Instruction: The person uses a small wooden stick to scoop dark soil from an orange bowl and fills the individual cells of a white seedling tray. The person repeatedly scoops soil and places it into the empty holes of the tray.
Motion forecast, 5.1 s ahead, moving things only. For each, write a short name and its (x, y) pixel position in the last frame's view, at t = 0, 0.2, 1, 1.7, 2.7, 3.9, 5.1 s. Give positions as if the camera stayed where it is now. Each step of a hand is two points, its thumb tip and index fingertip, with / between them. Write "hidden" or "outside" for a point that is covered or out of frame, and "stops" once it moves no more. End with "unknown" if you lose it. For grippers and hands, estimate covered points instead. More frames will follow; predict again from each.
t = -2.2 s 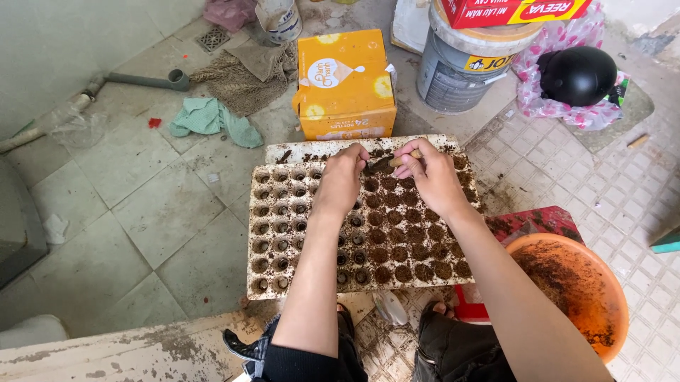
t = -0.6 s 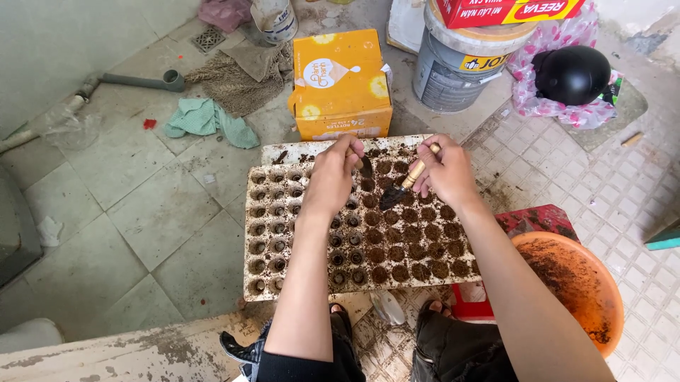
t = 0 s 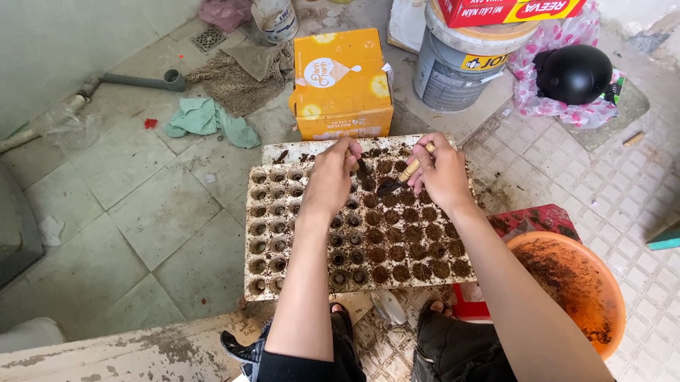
small wooden-handled shovel with wide blade: (406, 174) (404, 169) (405, 174) (404, 167) (385, 166) (406, 164) (391, 151)
left hand: (349, 162)/(363, 160) (349, 160)/(362, 156) (356, 173)/(367, 173) (353, 166)/(363, 164) (343, 156)/(355, 148) (354, 162)/(363, 160) (343, 158)/(352, 154)
right hand: (418, 147)/(417, 151) (417, 145)/(416, 149) (415, 148)/(413, 152) (423, 143)/(417, 148) (397, 156)/(392, 157) (426, 145)/(418, 148) (413, 150)/(405, 149)

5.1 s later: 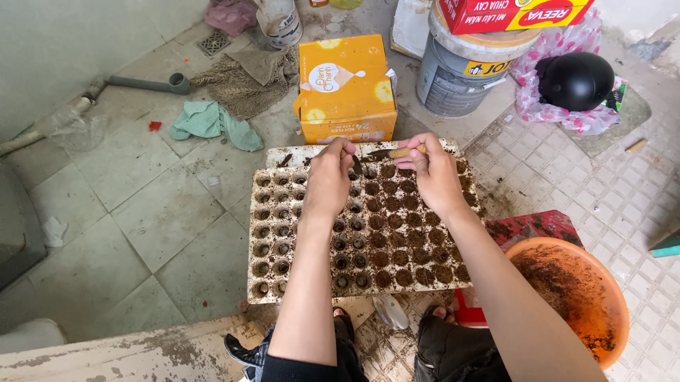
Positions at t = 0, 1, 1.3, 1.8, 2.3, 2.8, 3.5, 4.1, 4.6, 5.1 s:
small wooden-handled shovel with wide blade: (395, 154) (393, 168) (410, 153) (402, 164) (390, 173) (404, 157) (404, 164) (404, 163) (402, 173) (393, 171)
small wooden-handled trowel with narrow blade: (354, 161) (355, 162) (355, 160) (355, 166) (350, 167) (349, 166) (354, 168) (354, 168) (361, 179) (359, 179)
left hand: (348, 161)/(357, 157) (351, 160)/(357, 157) (351, 160)/(357, 156) (351, 159)/(359, 160) (342, 158)/(352, 158) (343, 157)/(353, 156) (350, 157)/(358, 158) (351, 158)/(357, 160) (361, 167)/(368, 171) (354, 177)/(365, 176)
right hand: (417, 154)/(409, 152) (409, 164)/(400, 164) (432, 143)/(426, 139) (418, 155)/(413, 155) (409, 159)/(403, 158) (427, 151)/(424, 148) (427, 151)/(423, 151) (428, 148)/(422, 148) (417, 152)/(418, 145) (406, 171)/(398, 164)

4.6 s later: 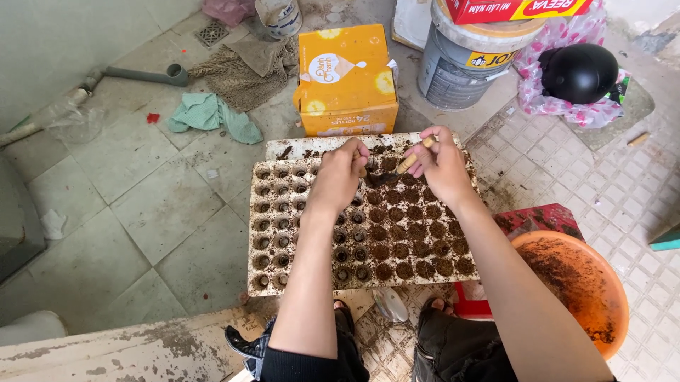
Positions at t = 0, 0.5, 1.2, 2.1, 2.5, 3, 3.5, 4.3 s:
small wooden-handled shovel with wide blade: (404, 167) (395, 164) (394, 170) (397, 170) (396, 175) (394, 176) outside (614, 352)
small wooden-handled trowel with narrow blade: (362, 173) (361, 173) (358, 171) (360, 171) (361, 174) (360, 176) (427, 179) hidden
left hand: (362, 161)/(370, 164) (355, 171)/(366, 170) (350, 171)/(361, 171) (350, 172)/(361, 171) (356, 170)/(365, 172) (356, 173)/(366, 175) (426, 179)/(440, 181) (570, 316)/(567, 311)
right hand: (420, 145)/(420, 139) (409, 164)/(400, 158) (410, 169)/(401, 163) (404, 164)/(404, 161) (403, 167)/(402, 166) (400, 169)/(398, 166) outside (630, 366)/(614, 354)

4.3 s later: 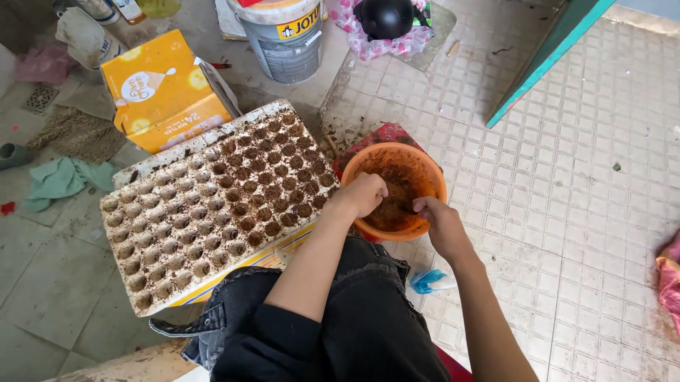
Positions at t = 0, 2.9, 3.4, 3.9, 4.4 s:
small wooden-handled shovel with wide blade: (415, 208) (407, 225) (410, 230) (414, 223) (419, 216)

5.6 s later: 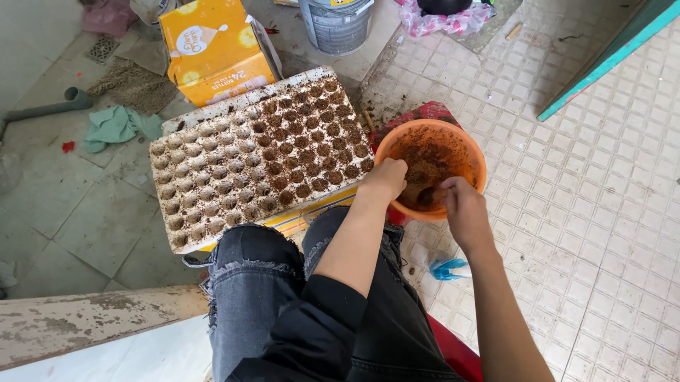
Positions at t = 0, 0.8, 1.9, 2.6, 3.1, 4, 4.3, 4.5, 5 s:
small wooden-handled shovel with wide blade: (440, 193) (448, 195) (459, 192) (468, 184) (464, 183) (456, 188) (452, 189) (472, 187) (479, 193)
small wooden-handled trowel with narrow blade: hidden hidden hidden (432, 174) hidden hidden hidden (426, 172) (346, 148)
left hand: (403, 184)/(398, 186) (408, 185)/(406, 188) (417, 183)/(412, 192) (428, 169)/(420, 179) (415, 175)/(411, 180) (414, 172)/(409, 181) (427, 176)/(423, 181) (425, 170)/(424, 169) (414, 165)/(413, 162)
right hand: (452, 192)/(446, 187) (461, 191)/(454, 187) (469, 190)/(462, 187) (490, 181)/(481, 176) (481, 184)/(472, 179) (469, 189)/(458, 183) (472, 189)/(461, 182) (498, 188)/(488, 181) (510, 200)/(506, 195)

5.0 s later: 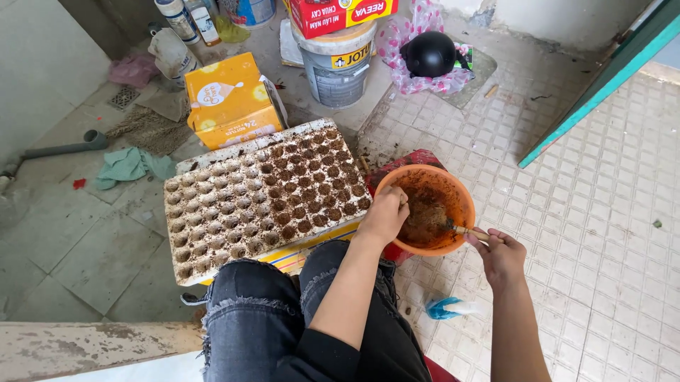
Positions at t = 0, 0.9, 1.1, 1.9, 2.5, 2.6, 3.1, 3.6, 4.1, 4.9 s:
small wooden-handled shovel with wide blade: (465, 231) (319, 131) (286, 133) (256, 133) (249, 137) (251, 133) (259, 139) (257, 128) (250, 135) (250, 133)
small wooden-handled trowel with narrow blade: (345, 188) (213, 148) (213, 148) (216, 130) (219, 134) (221, 135) (226, 144) (227, 144) (220, 134) (219, 135)
left hand: (405, 204)/(404, 201) (201, 145)/(206, 138) (202, 146)/(206, 138) (205, 136)/(210, 123) (210, 144)/(215, 126) (210, 142)/(215, 126) (217, 150)/(222, 133) (219, 154)/(226, 138) (212, 141)/(217, 125) (212, 134)/(219, 126)
right hand: (493, 237)/(489, 233) (349, 120)/(345, 119) (310, 116)/(306, 118) (261, 125)/(259, 124) (257, 127)/(253, 130) (258, 123)/(254, 125) (269, 120)/(270, 124) (265, 114)/(263, 116) (260, 131)/(252, 130) (261, 126)/(252, 123)

